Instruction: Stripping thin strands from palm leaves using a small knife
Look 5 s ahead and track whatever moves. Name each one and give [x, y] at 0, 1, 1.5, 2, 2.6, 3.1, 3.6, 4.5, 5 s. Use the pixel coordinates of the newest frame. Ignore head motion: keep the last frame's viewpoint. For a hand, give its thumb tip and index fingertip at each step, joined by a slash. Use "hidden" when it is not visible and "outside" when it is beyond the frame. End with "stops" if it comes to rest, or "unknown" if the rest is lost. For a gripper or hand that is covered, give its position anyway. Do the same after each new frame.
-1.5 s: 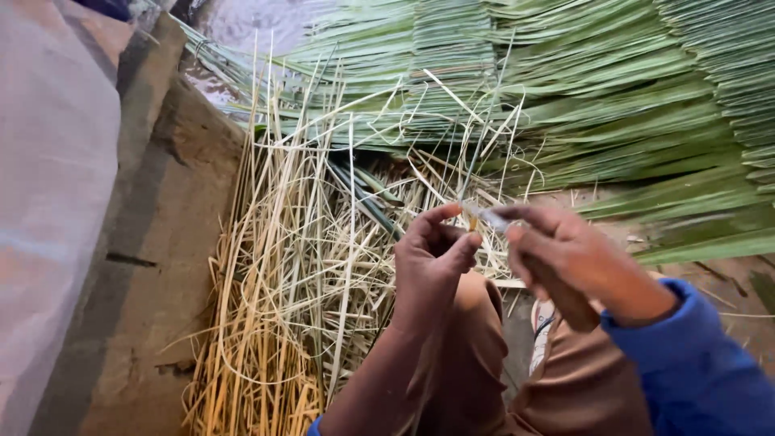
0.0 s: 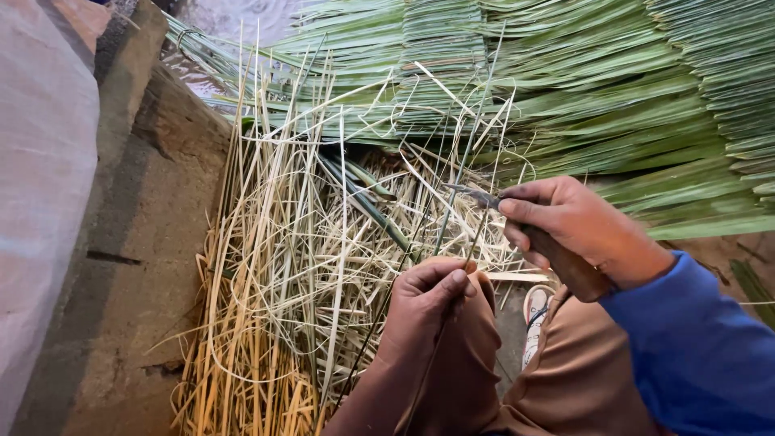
small knife with wooden handle: [538, 240] [520, 289] [553, 252] [529, 299] [595, 224] [537, 297] [544, 282] [565, 258] [638, 179]
thin yellow-green palm strip: [466, 269] [472, 268] [484, 285] [486, 277] [491, 297] [484, 274] [485, 279] [494, 287] [491, 316]
left hand: [463, 276]/[470, 267] [459, 268]/[469, 279] [477, 289]/[485, 302] [476, 279]/[485, 288] [485, 295]/[496, 307] [476, 275]/[490, 284] [480, 282]/[492, 292] [487, 288]/[499, 298] [481, 317]/[489, 330]
right hand: [507, 211]/[500, 222] [494, 272]/[473, 265] [534, 225]/[510, 218] [501, 280]/[482, 276] [572, 192]/[545, 190] [515, 279]/[483, 256] [522, 260]/[493, 247] [541, 235]/[517, 230] [617, 138]/[594, 142]

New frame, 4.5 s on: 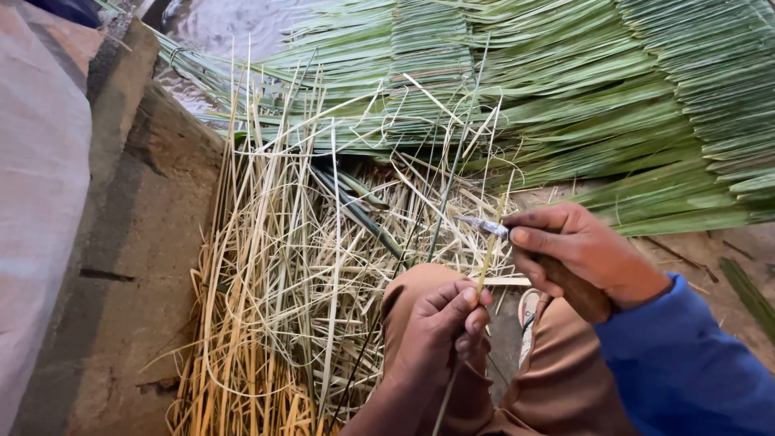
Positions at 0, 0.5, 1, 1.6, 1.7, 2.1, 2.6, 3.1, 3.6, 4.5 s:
small knife with wooden handle: [545, 260] [610, 182] [507, 296] [503, 293] [500, 291] [570, 198] [506, 287] [508, 278] [499, 301] [500, 294]
thin yellow-green palm strip: [477, 291] [476, 320] [454, 272] [449, 274] [446, 274] [459, 312] [456, 287] [462, 291] [453, 288] [452, 292]
left hand: [471, 292]/[483, 301] [466, 321]/[474, 334] [450, 286]/[459, 281] [446, 289]/[454, 281] [444, 288]/[452, 282] [454, 316]/[461, 317] [451, 298]/[458, 294] [457, 299]/[470, 292] [450, 298]/[458, 295] [449, 307]/[459, 303]
right hand: [521, 239]/[497, 235] [588, 143]/[567, 147] [481, 280]/[456, 270] [477, 274]/[455, 269] [474, 271]/[452, 267] [539, 179]/[528, 175] [481, 270]/[465, 265] [482, 261]/[473, 266] [471, 279]/[457, 275] [472, 276]/[455, 271]

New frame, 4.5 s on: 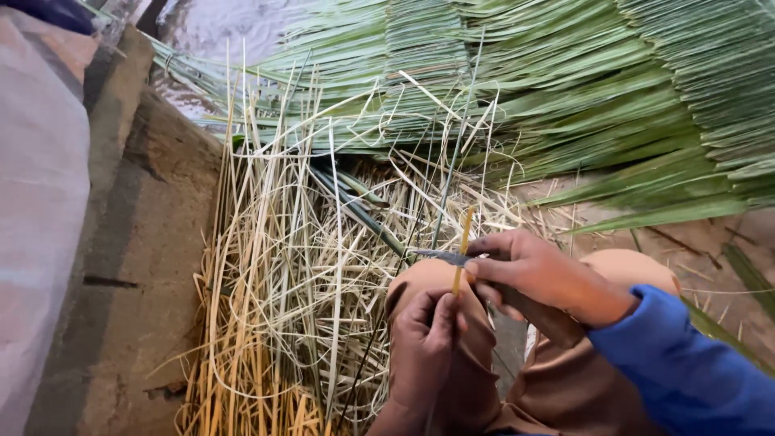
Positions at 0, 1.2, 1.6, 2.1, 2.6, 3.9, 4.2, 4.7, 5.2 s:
small knife with wooden handle: [504, 289] [510, 287] [505, 279] [514, 282] [554, 226] [530, 283] [513, 292] [538, 251] [556, 270]
thin yellow-green palm strip: [455, 288] [457, 294] [450, 293] [452, 304] [447, 317] [455, 269] [458, 280] [474, 289] [424, 330]
left hand: [452, 303]/[463, 299] [451, 302]/[464, 301] [447, 308]/[457, 307] [451, 316]/[460, 315] [446, 329]/[455, 325] [454, 261]/[457, 254] [459, 269]/[463, 266] [476, 286]/[476, 276] [420, 328]/[442, 322]
right hand: [475, 271]/[458, 266] [482, 272]/[465, 270] [476, 255]/[460, 257] [486, 263]/[466, 255] [523, 201]/[509, 198] [509, 276]/[485, 237] [493, 288]/[464, 252] [512, 235]/[498, 224] [533, 237]/[503, 241]

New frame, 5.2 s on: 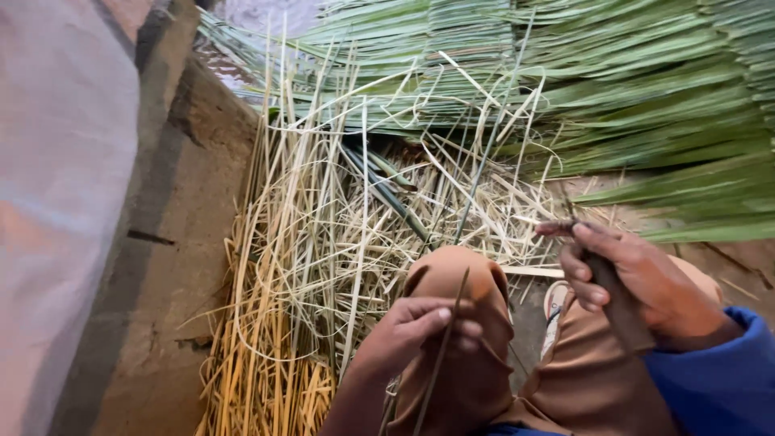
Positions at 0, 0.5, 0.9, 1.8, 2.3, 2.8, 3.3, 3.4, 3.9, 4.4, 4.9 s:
small knife with wooden handle: [598, 266] [560, 290] [566, 195] [512, 179] [510, 199] [535, 174] [488, 199] [495, 199] [495, 216] [491, 210] [538, 126]
thin yellow-green palm strip: [453, 315] [407, 266] [429, 236] [457, 243] [434, 179] [426, 190] [444, 196] [452, 196] [455, 197] [451, 194] [449, 211]
left hand: [449, 313]/[472, 309] [409, 260]/[414, 242] [434, 220]/[434, 199] [446, 238]/[455, 234] [431, 181]/[433, 178] [427, 196]/[426, 185] [442, 194]/[443, 194] [445, 197]/[450, 197] [448, 200]/[456, 204] [444, 198]/[451, 201] [445, 216]/[451, 215]
right hand: [577, 230]/[542, 232] [560, 292]/[553, 303] [566, 207]/[568, 213] [492, 199]/[508, 188] [521, 214]/[524, 204] [536, 179]/[529, 176] [471, 177]/[457, 167] [477, 178]/[465, 166] [476, 200]/[458, 188] [469, 194]/[455, 187] [517, 111]/[513, 119]

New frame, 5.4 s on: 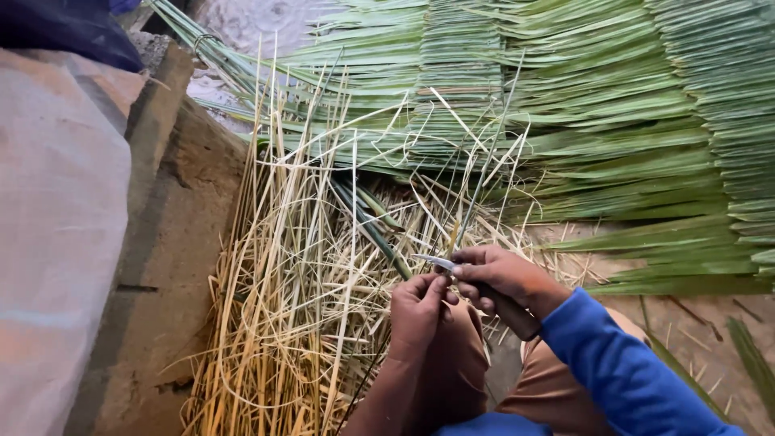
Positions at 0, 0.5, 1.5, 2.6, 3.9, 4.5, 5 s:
small knife with wooden handle: [487, 291] [482, 283] [503, 256] [499, 257] [559, 287] [462, 214] [462, 223]
thin yellow-green palm strip: [446, 271] [444, 271] [451, 277] [454, 276] [433, 249] [442, 239] [445, 243]
left hand: [440, 277]/[445, 281] [441, 282]/[446, 280] [452, 289]/[457, 290] [452, 287]/[457, 284] [433, 263]/[432, 241] [442, 245]/[444, 233] [447, 247]/[452, 235]
right hand: [461, 270]/[447, 263] [457, 266]/[446, 261] [482, 226]/[468, 225] [473, 242]/[464, 241] [552, 279]/[546, 274] [449, 226]/[467, 223] [448, 239]/[469, 229]

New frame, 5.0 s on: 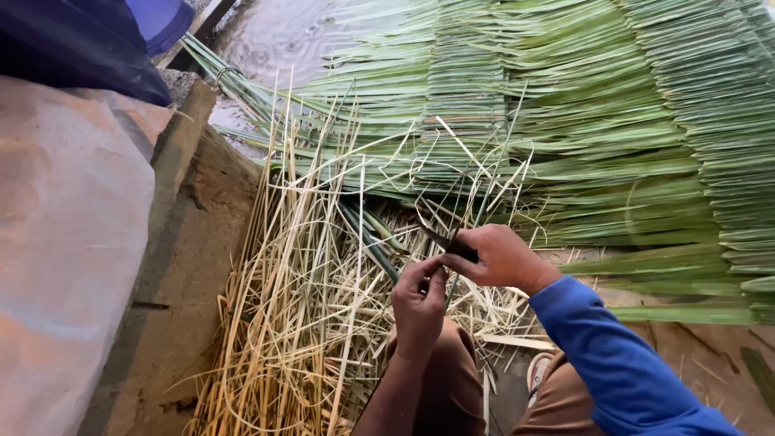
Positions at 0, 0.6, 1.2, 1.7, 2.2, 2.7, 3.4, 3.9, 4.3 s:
small knife with wooden handle: [458, 247] [471, 262] [474, 270] [477, 270] [479, 272] [476, 273] [472, 271] [474, 274] [479, 277]
thin yellow-green palm strip: [441, 266] [455, 271] [459, 278] [464, 279] stops
left hand: [442, 271]/[447, 260] [456, 281]/[458, 271] [460, 286]/[462, 279] [467, 287]/[467, 281] [465, 288]/[467, 281] [465, 291]/[470, 283] [461, 289]/[465, 280] [464, 291]/[468, 282] [465, 295]/[469, 284]
right hand: [444, 262]/[465, 253] [458, 273]/[460, 267] [460, 280]/[474, 278] [468, 280]/[482, 279] [469, 280]/[480, 278] [466, 283]/[482, 282] [463, 283]/[477, 282] [468, 286]/[481, 282] [469, 289]/[489, 282]

